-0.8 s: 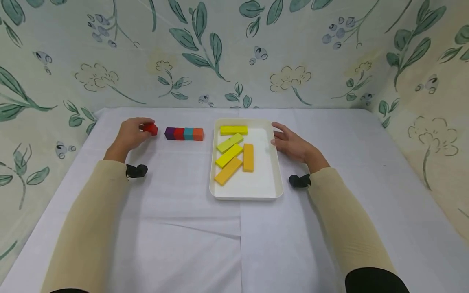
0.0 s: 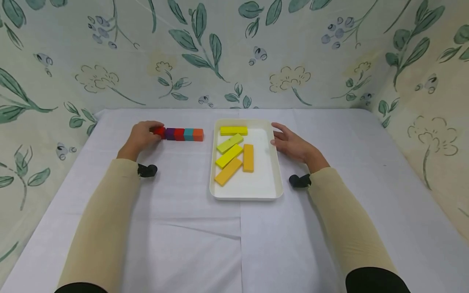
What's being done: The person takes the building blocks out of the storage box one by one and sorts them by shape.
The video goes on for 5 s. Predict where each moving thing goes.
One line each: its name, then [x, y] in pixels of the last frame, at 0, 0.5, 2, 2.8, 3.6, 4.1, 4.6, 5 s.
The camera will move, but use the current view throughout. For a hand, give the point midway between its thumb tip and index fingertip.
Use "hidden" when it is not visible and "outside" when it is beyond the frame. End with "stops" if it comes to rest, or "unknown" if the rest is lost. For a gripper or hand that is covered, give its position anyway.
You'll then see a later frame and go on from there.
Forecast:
orange rectangular block: [248, 158] [248, 158] [248, 158] hidden [256, 159] [249, 145] [235, 142] [212, 148]
left hand: [163, 131] [164, 132] [247, 147] [262, 156] [262, 159] [256, 146] [242, 144] [220, 151]

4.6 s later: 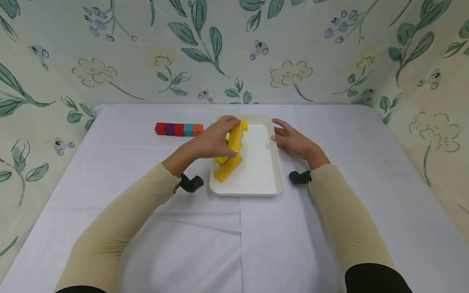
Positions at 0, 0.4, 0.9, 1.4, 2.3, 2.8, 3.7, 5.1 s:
orange rectangular block: [235, 138] [213, 144] [187, 151] [184, 153] [192, 159] stops
left hand: [242, 139] [221, 147] [193, 154] [189, 154] [199, 160] [198, 162] [217, 141] [241, 138]

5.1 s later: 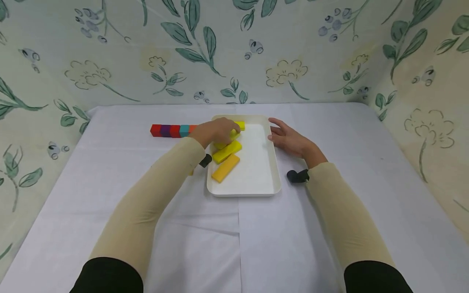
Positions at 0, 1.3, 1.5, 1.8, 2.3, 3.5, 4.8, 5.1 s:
lime-yellow rectangular block: [226, 141] [219, 140] [210, 144] [195, 147] [175, 149] [175, 158] stops
left hand: [238, 138] [230, 139] [219, 144] [205, 147] [184, 147] [184, 154] [183, 153] [185, 145]

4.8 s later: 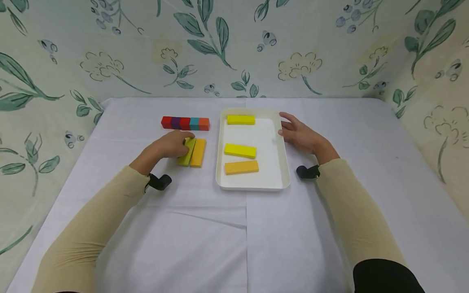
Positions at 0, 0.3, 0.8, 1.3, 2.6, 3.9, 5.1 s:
yellow rectangular block: [241, 120] [241, 120] [241, 120] [250, 120] [251, 129] [246, 122] [187, 138]
left hand: [193, 145] [195, 138] [224, 121] [255, 122] [256, 128] [257, 122] [200, 136]

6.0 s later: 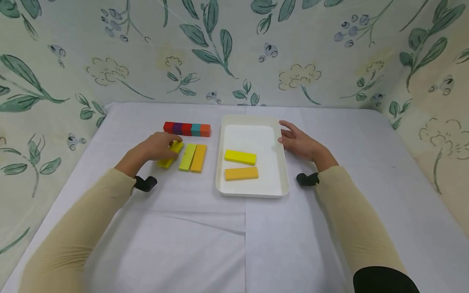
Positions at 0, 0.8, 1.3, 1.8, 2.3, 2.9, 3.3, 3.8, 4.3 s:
yellow rectangular block: [240, 157] [240, 157] [240, 157] [240, 157] [240, 157] [240, 157] [250, 160] [247, 156] [246, 154]
left hand: [182, 150] [186, 149] [187, 149] [187, 149] [184, 147] [239, 145] [255, 162] [257, 156] [258, 151]

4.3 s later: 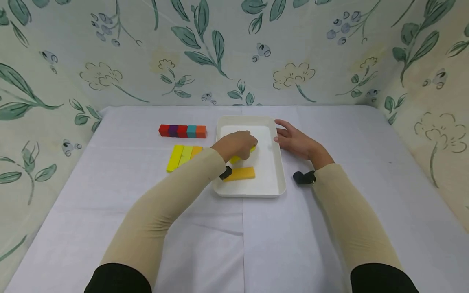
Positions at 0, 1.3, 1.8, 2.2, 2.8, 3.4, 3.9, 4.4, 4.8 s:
yellow rectangular block: [243, 155] [203, 138] [167, 146] [158, 149] [161, 155] [164, 156] stops
left hand: [254, 151] [212, 139] [178, 141] [168, 144] [170, 149] stops

